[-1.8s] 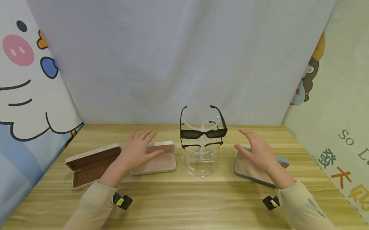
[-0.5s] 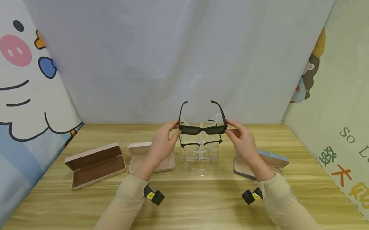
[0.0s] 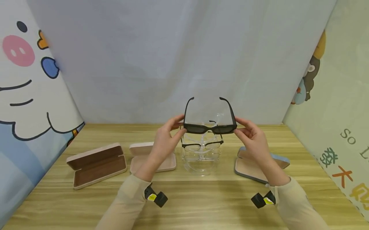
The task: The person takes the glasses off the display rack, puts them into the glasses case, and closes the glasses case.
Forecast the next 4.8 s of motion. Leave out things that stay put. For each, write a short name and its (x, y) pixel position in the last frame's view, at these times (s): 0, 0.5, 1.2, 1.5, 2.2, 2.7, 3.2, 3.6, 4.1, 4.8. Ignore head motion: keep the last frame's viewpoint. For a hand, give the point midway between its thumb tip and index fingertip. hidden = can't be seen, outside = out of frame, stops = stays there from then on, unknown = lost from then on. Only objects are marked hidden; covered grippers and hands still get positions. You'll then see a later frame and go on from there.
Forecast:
black sunglasses: (210, 128) (217, 130) (237, 138) (242, 143) (246, 150) (250, 152) (255, 153) (257, 155) (261, 159) (264, 165)
left hand: (184, 122) (190, 123) (206, 130) (211, 133) (220, 146) (221, 149) (226, 147) (228, 148) (233, 151) (237, 157)
right hand: (230, 124) (237, 125) (256, 133) (261, 138) (265, 143) (269, 147) (271, 150) (271, 153) (274, 158) (276, 166)

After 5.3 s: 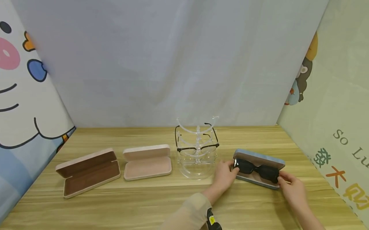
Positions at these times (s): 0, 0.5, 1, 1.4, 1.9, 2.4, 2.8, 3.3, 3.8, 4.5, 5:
left hand: (232, 162) (232, 163) (234, 152) (235, 156) (234, 156) (234, 166) (224, 164) (193, 146) (177, 139) stops
right hand: (271, 171) (272, 172) (276, 164) (273, 161) (273, 166) (269, 173) (250, 158) (226, 145) (214, 137) (212, 139) (211, 141)

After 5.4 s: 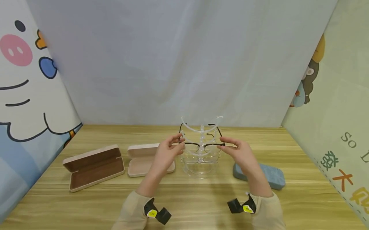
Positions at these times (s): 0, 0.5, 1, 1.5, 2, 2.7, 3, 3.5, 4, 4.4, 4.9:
black half-rim glasses: (202, 146) (203, 144) (204, 143) (203, 143) (198, 144) (190, 145) (182, 148) (168, 152) (158, 155) (153, 156) (153, 161)
left hand: (182, 137) (182, 135) (180, 134) (179, 136) (177, 134) (171, 131) (164, 136) (147, 146) (139, 150) (132, 150) (134, 156)
right hand: (216, 140) (219, 140) (222, 140) (219, 142) (214, 142) (204, 143) (197, 144) (187, 148) (176, 151) (171, 155) (170, 158)

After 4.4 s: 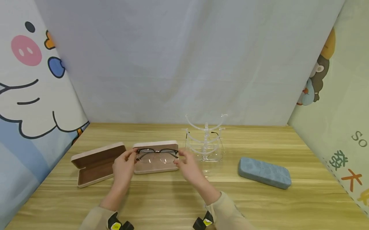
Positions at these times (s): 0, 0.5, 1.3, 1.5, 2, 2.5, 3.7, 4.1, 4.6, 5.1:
black half-rim glasses: (157, 154) (157, 159) (156, 161) stops
left hand: (137, 148) (139, 153) (140, 157) (138, 155) (137, 148) (138, 149) (136, 151) (136, 153) stops

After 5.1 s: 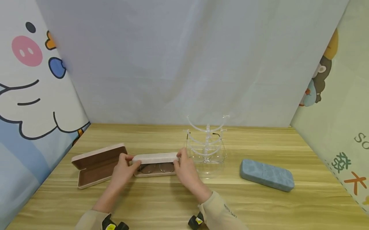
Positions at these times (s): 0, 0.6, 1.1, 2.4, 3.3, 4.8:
thin silver-framed glasses: (206, 159) (206, 159) (206, 159) (206, 158) (207, 156) (206, 145)
left hand: (138, 156) (138, 162) (141, 164) (189, 154) (187, 152) (182, 140)
right hand: (174, 155) (175, 160) (170, 161) (217, 154) (220, 152) (223, 143)

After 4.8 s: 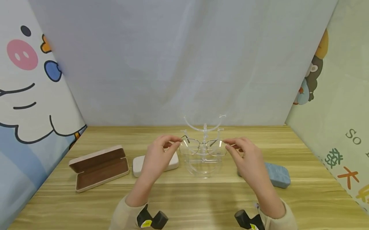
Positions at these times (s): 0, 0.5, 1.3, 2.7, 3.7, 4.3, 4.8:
thin silver-framed glasses: (203, 144) (203, 144) (199, 146) (181, 148) (140, 157) (128, 158) (117, 161)
left hand: (179, 140) (178, 141) (177, 141) (160, 141) (122, 154) (112, 156) (100, 160)
right hand: (220, 142) (221, 143) (218, 144) (198, 147) (162, 153) (149, 154) (139, 155)

